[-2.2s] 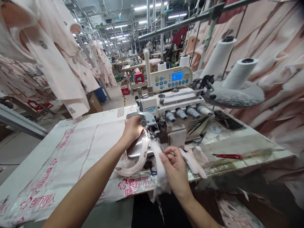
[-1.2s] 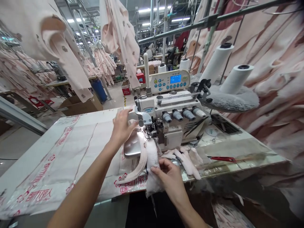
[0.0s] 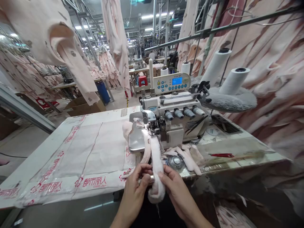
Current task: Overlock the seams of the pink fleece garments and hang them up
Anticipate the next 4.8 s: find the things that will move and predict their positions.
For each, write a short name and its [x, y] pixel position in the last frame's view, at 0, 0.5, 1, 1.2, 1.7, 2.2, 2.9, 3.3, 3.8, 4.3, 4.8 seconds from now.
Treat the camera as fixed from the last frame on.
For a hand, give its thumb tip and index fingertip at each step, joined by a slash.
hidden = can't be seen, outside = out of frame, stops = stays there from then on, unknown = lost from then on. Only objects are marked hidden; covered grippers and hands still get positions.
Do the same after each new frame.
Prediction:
long pale pink fleece strip: [156, 158] [157, 155] [157, 153] [157, 151] [155, 146] [155, 143] [153, 141] [152, 141] [150, 138] [128, 128] [139, 148]
left hand: [151, 172]/[153, 171] [152, 169]/[155, 164] [152, 156]/[158, 148] [153, 157]/[158, 149] [156, 160]/[160, 152] [155, 161]/[160, 152] [154, 161]/[158, 152] [154, 160]/[159, 152] [151, 156]/[156, 147] [150, 144]/[152, 137] [142, 130]/[145, 130]
right hand: [158, 171]/[153, 167] [159, 172]/[154, 172] [159, 167]/[155, 165] [160, 164]/[155, 162] [160, 164]/[156, 161] [159, 167]/[156, 161] [158, 166]/[156, 161] [158, 158]/[162, 150] [156, 148]/[155, 146] [156, 158]/[151, 154] [147, 175]/[142, 172]

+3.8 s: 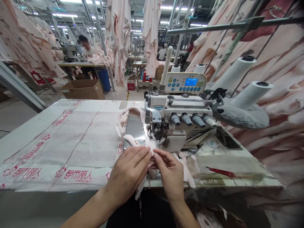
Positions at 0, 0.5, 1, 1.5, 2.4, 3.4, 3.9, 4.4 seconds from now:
long pale pink fleece strip: [148, 141] [125, 124] [134, 149] [128, 140] [156, 189] [163, 213] [186, 212] [174, 207]
left hand: [147, 162]/[154, 153] [148, 147]/[151, 139] [141, 130]/[143, 130] [125, 114]/[124, 112] [152, 187]/[162, 198] [148, 212]/[146, 223] [134, 206]/[132, 218] [143, 201]/[142, 212]
right hand: [154, 153]/[152, 150] [151, 165]/[147, 159] [139, 184]/[133, 178] unknown

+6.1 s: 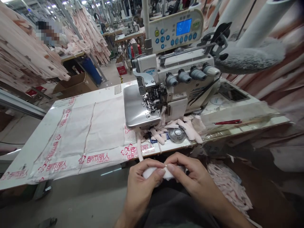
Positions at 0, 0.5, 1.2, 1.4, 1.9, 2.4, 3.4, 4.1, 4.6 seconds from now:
long pale pink fleece strip: [159, 172] [160, 171] [159, 169] [160, 169] [165, 169] [167, 169] [165, 173] [168, 170] [173, 174]
left hand: [164, 168]/[163, 169] [166, 168]/[163, 166] [165, 168]/[162, 164] [165, 168]/[162, 164] [164, 164]/[160, 164] [162, 164]/[161, 165] [170, 171]/[166, 167] [166, 166]/[159, 163] [169, 168]/[169, 168]
right hand: [167, 165]/[165, 170] [168, 163]/[165, 156] [170, 159]/[166, 155] [170, 159]/[166, 155] [170, 167]/[169, 156] [175, 163]/[173, 158] [174, 166]/[172, 161] [175, 168]/[175, 159] [181, 164]/[179, 160]

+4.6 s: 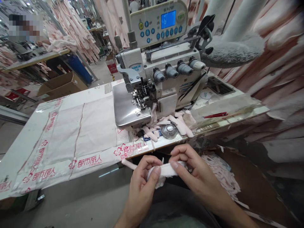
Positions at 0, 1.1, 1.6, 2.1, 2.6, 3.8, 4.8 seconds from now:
long pale pink fleece strip: [165, 170] [163, 172] [163, 172] [167, 178] [166, 177] [173, 178] [170, 185]
left hand: [160, 165]/[161, 165] [165, 172]/[165, 169] [165, 173]/[165, 169] [166, 173]/[166, 174] [168, 176]/[168, 170] [167, 174]/[167, 171] [170, 179]/[171, 181]
right hand: [172, 160]/[170, 156] [173, 163]/[172, 157] [172, 162]/[172, 157] [176, 168]/[174, 164] [175, 166]/[174, 163] [174, 170]/[171, 166] [176, 172]/[175, 170]

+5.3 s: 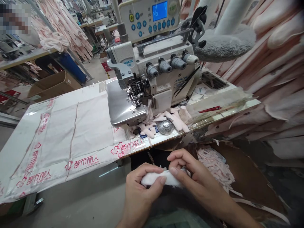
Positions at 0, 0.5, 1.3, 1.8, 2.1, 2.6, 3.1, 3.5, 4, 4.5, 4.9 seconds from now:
long pale pink fleece strip: [164, 178] [166, 182] [167, 177] [165, 176] [165, 175] [165, 172] [173, 175] [169, 174] [169, 175] [168, 175] [167, 173]
left hand: [164, 175]/[163, 174] [167, 173]/[164, 169] [167, 176]/[167, 175] [159, 173]/[157, 170] [159, 171]/[156, 168] [158, 165]/[153, 163] [165, 170]/[167, 166] [161, 167]/[163, 169] [166, 173]/[164, 171] [165, 173]/[161, 168] [164, 173]/[162, 169]
right hand: [171, 165]/[168, 162] [172, 170]/[167, 166] [172, 177]/[170, 165] [173, 169]/[172, 163] [173, 177]/[172, 164] [171, 175]/[172, 162] [175, 165]/[174, 163] [175, 164]/[174, 161] [175, 172]/[172, 164] [175, 173]/[173, 162] [173, 171]/[171, 162]

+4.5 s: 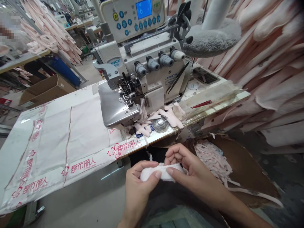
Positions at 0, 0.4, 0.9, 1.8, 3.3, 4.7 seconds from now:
left hand: [160, 170]/[156, 166] [159, 170]/[157, 166] [155, 167]/[152, 165] [163, 172]/[158, 166] [157, 166]/[161, 168] [160, 170]/[162, 175]
right hand: [169, 169]/[166, 159] [167, 167]/[164, 158] [167, 162]/[165, 159] stops

